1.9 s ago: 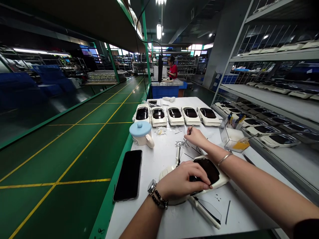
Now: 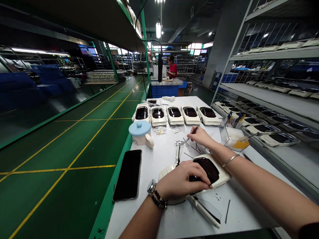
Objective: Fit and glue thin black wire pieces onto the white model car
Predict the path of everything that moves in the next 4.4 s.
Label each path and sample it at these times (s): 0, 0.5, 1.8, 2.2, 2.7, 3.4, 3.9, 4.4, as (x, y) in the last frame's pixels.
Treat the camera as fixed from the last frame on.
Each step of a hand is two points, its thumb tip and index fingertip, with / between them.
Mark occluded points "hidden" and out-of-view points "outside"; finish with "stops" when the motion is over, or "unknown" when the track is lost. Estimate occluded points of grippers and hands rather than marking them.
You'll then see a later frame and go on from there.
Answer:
metal tweezers: (193, 132) (192, 134) (199, 133) (232, 154) (247, 192) (246, 192) (247, 193) (268, 203)
thin black wire piece: hidden hidden hidden (210, 154) (217, 177) stops
left hand: (213, 189)/(214, 191) (212, 190)/(213, 191) (212, 190)/(214, 191) (213, 186)/(216, 189) (215, 180)/(218, 181) (217, 181)/(220, 184) (217, 180)/(220, 183) (215, 179)/(217, 182)
right hand: (186, 133)/(189, 135) (187, 139)/(190, 137) (190, 136)/(196, 136) (219, 150)/(226, 155) (241, 186)/(247, 196) (240, 186)/(248, 197) (240, 187)/(247, 197) (254, 197)/(261, 200)

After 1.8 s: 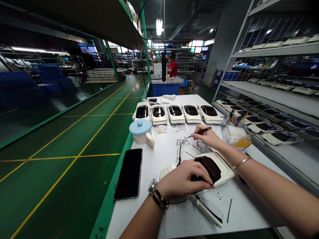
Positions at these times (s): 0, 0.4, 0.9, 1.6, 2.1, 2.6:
metal tweezers: (200, 131) (234, 152) (250, 191) (249, 191) (250, 192) (272, 203)
thin black wire piece: hidden (212, 152) (219, 176) stops
left hand: (214, 189)/(216, 190) (215, 186)/(218, 188) (217, 179)/(220, 181) (219, 180)/(223, 183) (219, 180)/(223, 182) (217, 178)/(220, 181)
right hand: (191, 135)/(197, 135) (222, 149)/(229, 154) (244, 185)/(250, 195) (243, 186)/(251, 196) (243, 186)/(251, 196) (258, 197)/(265, 200)

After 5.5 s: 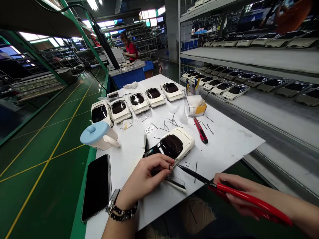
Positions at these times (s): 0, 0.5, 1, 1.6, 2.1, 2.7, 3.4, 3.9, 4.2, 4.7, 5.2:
red-handled scissors: (232, 192) (221, 191) (246, 169) (220, 141) (222, 138) stops
small white glue bottle: (183, 117) (183, 117) (183, 117) (183, 117) (183, 120) (195, 160) (175, 168) (168, 171) (164, 175) (184, 168) (175, 123)
left hand: (170, 170)/(172, 175) (170, 174)/(174, 177) (170, 183)/(162, 191) (170, 184)/(156, 189) (159, 159)/(160, 182) (146, 151)/(157, 179) (151, 153)/(163, 174) (152, 154)/(166, 170) (152, 154)/(167, 168) (151, 154)/(169, 166) (152, 154)/(170, 164)
right hand: (226, 199)/(226, 198) (217, 196)/(216, 195) (235, 169)/(232, 167) (210, 130)/(210, 124) (180, 119)/(187, 117) (192, 157)/(200, 158) (177, 161)/(185, 166) (177, 162)/(184, 167) (176, 163)/(183, 167) (206, 150)/(213, 150) (182, 120)/(187, 112)

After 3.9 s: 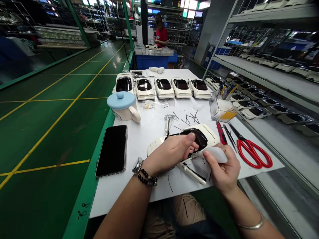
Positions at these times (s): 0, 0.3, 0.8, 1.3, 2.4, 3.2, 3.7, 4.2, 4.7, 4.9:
metal tweezers: (230, 137) (230, 137) (230, 137) hidden (232, 137) (225, 161) (224, 163) (223, 163) (222, 164) (222, 167)
small white glue bottle: (214, 155) (213, 155) (248, 154) (210, 117) stops
thin black wire piece: hidden hidden hidden hidden (193, 148) (197, 151) (196, 152) (195, 153) (194, 152) (190, 155)
left hand: (194, 134)/(196, 155) (195, 134)/(197, 154) (195, 134)/(198, 152) (194, 135)/(198, 152) (197, 137)/(186, 161) (195, 138)/(183, 161) (197, 138)/(183, 162) (197, 139)/(182, 162) (197, 141)/(182, 163) (197, 149)/(187, 161)
right hand: (206, 152)/(213, 159) (204, 153)/(212, 159) (247, 149)/(253, 152) (207, 118)/(216, 112) (230, 139)/(231, 138) (217, 155)/(220, 164) (214, 156)/(218, 164) (213, 157)/(217, 164) (213, 158)/(216, 163) (211, 161)/(216, 166)

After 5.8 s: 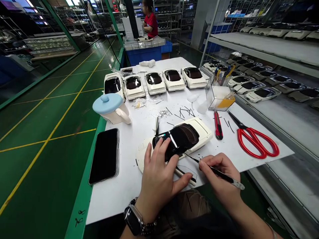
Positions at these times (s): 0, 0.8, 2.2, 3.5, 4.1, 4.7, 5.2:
metal tweezers: (215, 171) (217, 173) (196, 139) (186, 144) (202, 141) (257, 133) (246, 89)
left hand: (190, 173)/(179, 158) (191, 170)/(181, 155) (187, 170)/(178, 160) (187, 170)/(177, 163) (188, 171)/(177, 163) (186, 170)/(175, 164) (185, 170)/(176, 161)
right hand: (201, 163)/(208, 168) (202, 162)/(210, 168) (185, 145)/(190, 146) (182, 151)/(184, 151) (189, 145)/(194, 148) (212, 135)/(224, 143) (237, 87)/(244, 81)

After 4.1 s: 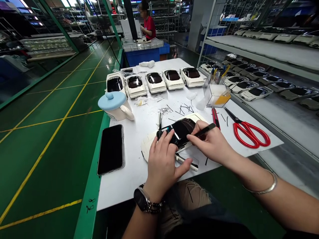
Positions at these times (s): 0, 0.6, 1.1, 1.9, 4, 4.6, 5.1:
white model car: (176, 135) (176, 135) (176, 135) (176, 135) (175, 137) (174, 145) (179, 149)
metal tweezers: (202, 131) (246, 115) (239, 86) (231, 146) (254, 73) (206, 139) (207, 185)
thin applicator stick: hidden hidden (230, 85) (198, 141) (230, 86) hidden hidden
left hand: (190, 158)/(179, 153) (188, 157)/(178, 153) (187, 158)/(178, 151) (188, 159)/(179, 150) (189, 141)/(178, 125) (184, 154)/(177, 134) (172, 160)/(165, 144)
right hand: (190, 136)/(195, 138) (211, 121)/(220, 126) (232, 84)/(237, 79) (208, 140)/(213, 134) (228, 85)/(232, 80) (196, 140)/(196, 132) (200, 205)/(198, 209)

